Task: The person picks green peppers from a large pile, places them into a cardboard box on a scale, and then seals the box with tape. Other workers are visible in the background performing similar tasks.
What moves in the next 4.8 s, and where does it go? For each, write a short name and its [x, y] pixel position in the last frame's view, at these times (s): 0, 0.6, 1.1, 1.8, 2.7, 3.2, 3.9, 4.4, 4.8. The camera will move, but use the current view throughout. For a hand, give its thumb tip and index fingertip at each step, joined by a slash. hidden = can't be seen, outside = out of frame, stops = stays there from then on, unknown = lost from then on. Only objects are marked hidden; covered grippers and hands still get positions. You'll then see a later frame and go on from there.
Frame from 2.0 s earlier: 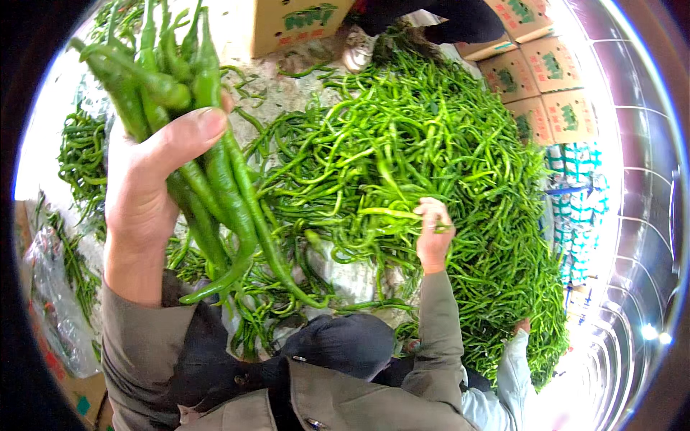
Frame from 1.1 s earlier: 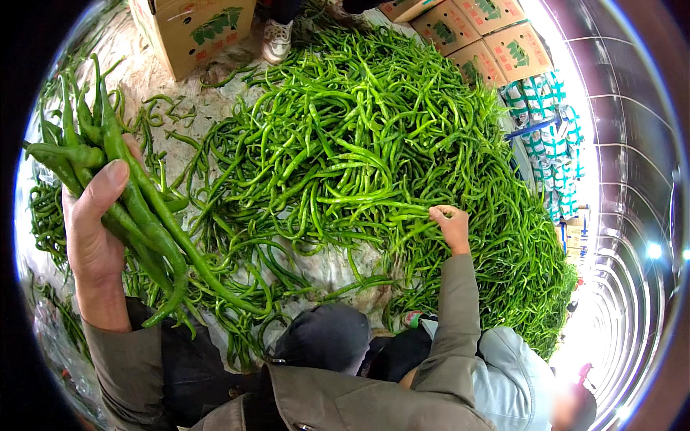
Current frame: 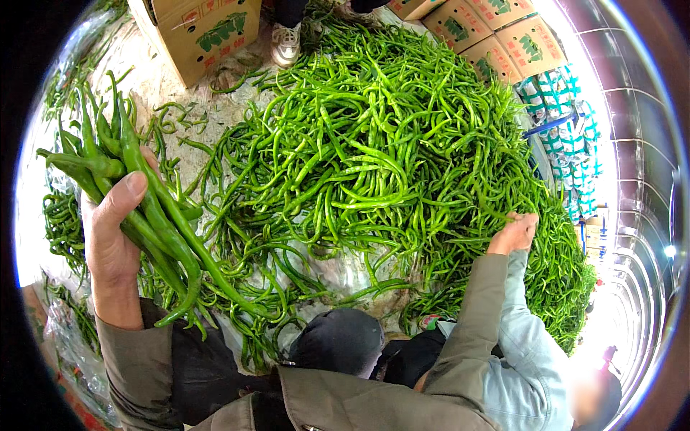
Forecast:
large bunch of green peppers: [137, 205] [127, 213] [129, 200] [141, 191] [118, 233] [136, 235] [190, 215] [207, 192] [204, 197]
small handful of green peppers: hidden [373, 149] [406, 140] [379, 149] [364, 109] [426, 125] [252, 173] [255, 130] [239, 145]
left hand: [135, 175]/[140, 146] [140, 205]/[135, 170] [150, 197]/[141, 155] [165, 198]/[152, 148] [156, 246]/[129, 185] [172, 240]/[158, 189] [201, 201]/[222, 141] [222, 173]/[222, 132] [241, 210]/[238, 159]
right hand: [537, 215]/[525, 211] [365, 126]/[376, 135] [417, 100]/[414, 111] [379, 125]/[385, 136] [358, 88]/[373, 91] [422, 87]/[427, 90] [214, 139]/[227, 132] [215, 120]/[229, 115] [217, 145]/[200, 108]

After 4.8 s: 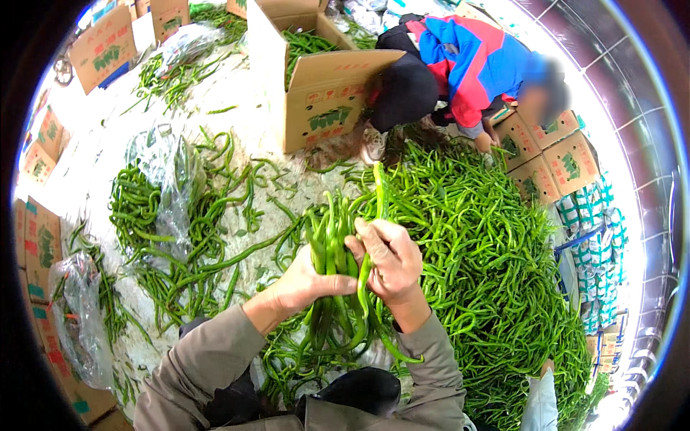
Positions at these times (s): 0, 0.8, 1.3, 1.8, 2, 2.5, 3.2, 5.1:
large bunch of green peppers: [334, 269] [294, 258] [250, 251] [151, 266] [170, 264] [195, 269] [220, 254] [230, 271]
small handful of green peppers: [372, 248] [398, 256] [361, 268] [310, 321] [356, 318] [357, 283] [440, 312] [390, 332]
left hand: [357, 286]/[360, 252] [306, 249]/[313, 224] [245, 225]/[278, 212] [111, 256]/[145, 176] [134, 255]/[170, 183] [171, 262]/[193, 191] [205, 260]/[220, 193] [235, 289]/[247, 220]
right hand: [350, 238]/[358, 218] [420, 222]/[412, 225] [329, 265]/[338, 241] [289, 286]/[280, 273] [359, 260]/[360, 270] [376, 248]/[374, 264] [469, 259]/[464, 276] [377, 291]/[388, 304]

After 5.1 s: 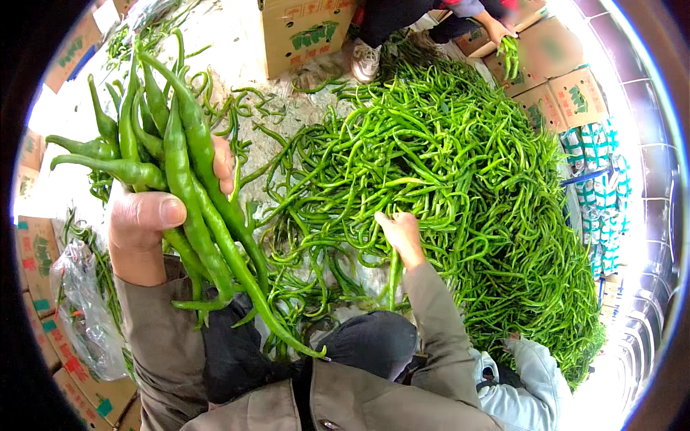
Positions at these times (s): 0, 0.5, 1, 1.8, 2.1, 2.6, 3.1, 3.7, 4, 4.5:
large bunch of green peppers: [183, 189] [185, 186] [196, 182] [197, 196] [199, 202] [203, 191] [227, 217] [241, 210] [248, 207] [249, 200]
small handful of green peppers: [395, 259] [348, 229] [442, 239] [372, 302] [393, 282] [445, 283] [373, 282] [432, 296] [475, 271] [479, 270]
left hand: [185, 208]/[205, 124] [190, 217]/[206, 120] [207, 211]/[212, 120] [192, 207]/[201, 122] [189, 206]/[199, 124] [199, 199]/[204, 124] [214, 209]/[212, 133] [236, 190]/[242, 120] [253, 197]/[251, 129] [250, 197]/[250, 142]
right hand: [377, 213]/[390, 227] [345, 225]/[342, 213] [486, 242]/[475, 243] [402, 265]/[393, 273] [431, 257]/[428, 259] [466, 281]/[472, 280] [358, 291]/[362, 277] [457, 262]/[450, 266] [503, 244]/[499, 250] [514, 258]/[506, 260]

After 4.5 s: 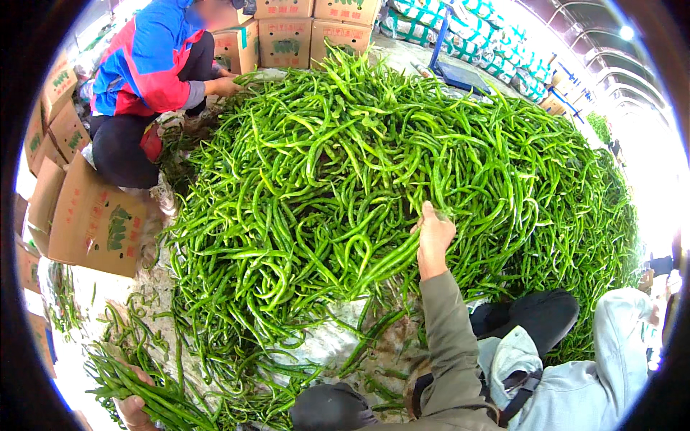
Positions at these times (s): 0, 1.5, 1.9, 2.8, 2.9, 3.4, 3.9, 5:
large bunch of green peppers: [146, 393] [130, 373] [140, 374] [147, 393] [143, 395] [136, 399] [139, 391] [144, 355]
small handful of green peppers: [401, 253] [450, 244] [435, 259] [390, 290] [386, 289] [319, 237] [397, 287] hidden
left hand: [136, 396]/[125, 362] [143, 375]/[130, 335] [145, 376]/[131, 334] [142, 400]/[126, 363] [139, 401]/[122, 363] [133, 396]/[116, 353] [141, 380]/[128, 345] [140, 351]/[139, 335]
right hand: [427, 201]/[421, 211] [489, 211]/[488, 224] [438, 232]/[448, 233] [372, 264]/[389, 259] [370, 258]/[384, 253] [311, 217]/[316, 217] [417, 223]/[415, 227] [453, 237]/[471, 214]

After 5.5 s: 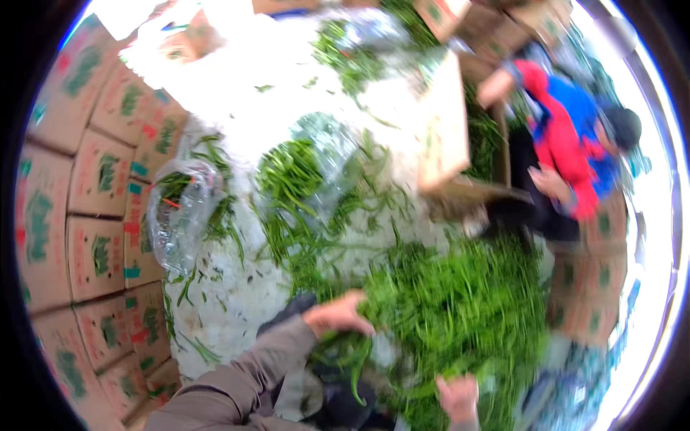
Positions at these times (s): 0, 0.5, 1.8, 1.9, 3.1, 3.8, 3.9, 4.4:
large bunch of green peppers: [367, 329] outside [184, 20] [192, 10] outside outside outside outside
small handful of green peppers: [426, 388] [525, 409] hidden hidden hidden hidden hidden hidden
left hand: [371, 328]/[378, 304] [309, 425]/[374, 366] [189, 25]/[208, 26] [197, 13]/[212, 13] outside outside outside outside
right hand: [447, 386]/[439, 378] outside [201, 6]/[222, 7] outside outside outside outside outside

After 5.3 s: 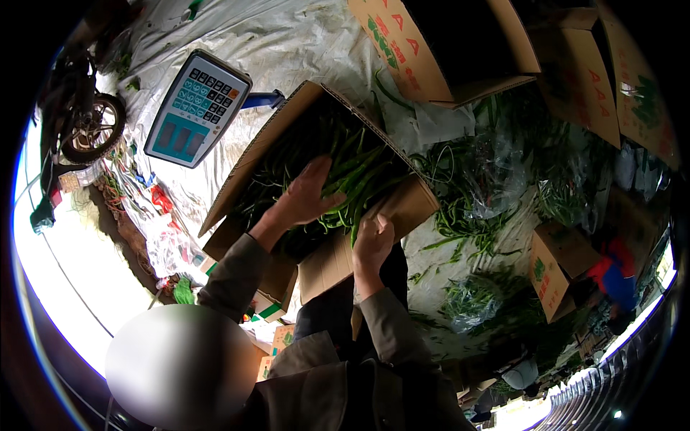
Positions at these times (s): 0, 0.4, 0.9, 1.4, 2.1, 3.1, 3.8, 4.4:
large bunch of green peppers: [350, 183] [349, 175] [352, 175] [318, 197] stops
left hand: [343, 195]/[325, 155] [346, 196]/[326, 146] [347, 203]/[330, 148] [334, 230]/[329, 220] [388, 279]/[385, 275] [344, 243]/[330, 221] [369, 252]/[353, 225] [373, 238]/[372, 215]
right hand: [368, 218]/[374, 214] [337, 204]/[342, 200] [377, 185]/[384, 181] [392, 178]/[399, 187] [505, 273]/[509, 276] [363, 230]/[342, 198] [394, 220]/[367, 197] [393, 209]/[368, 183]

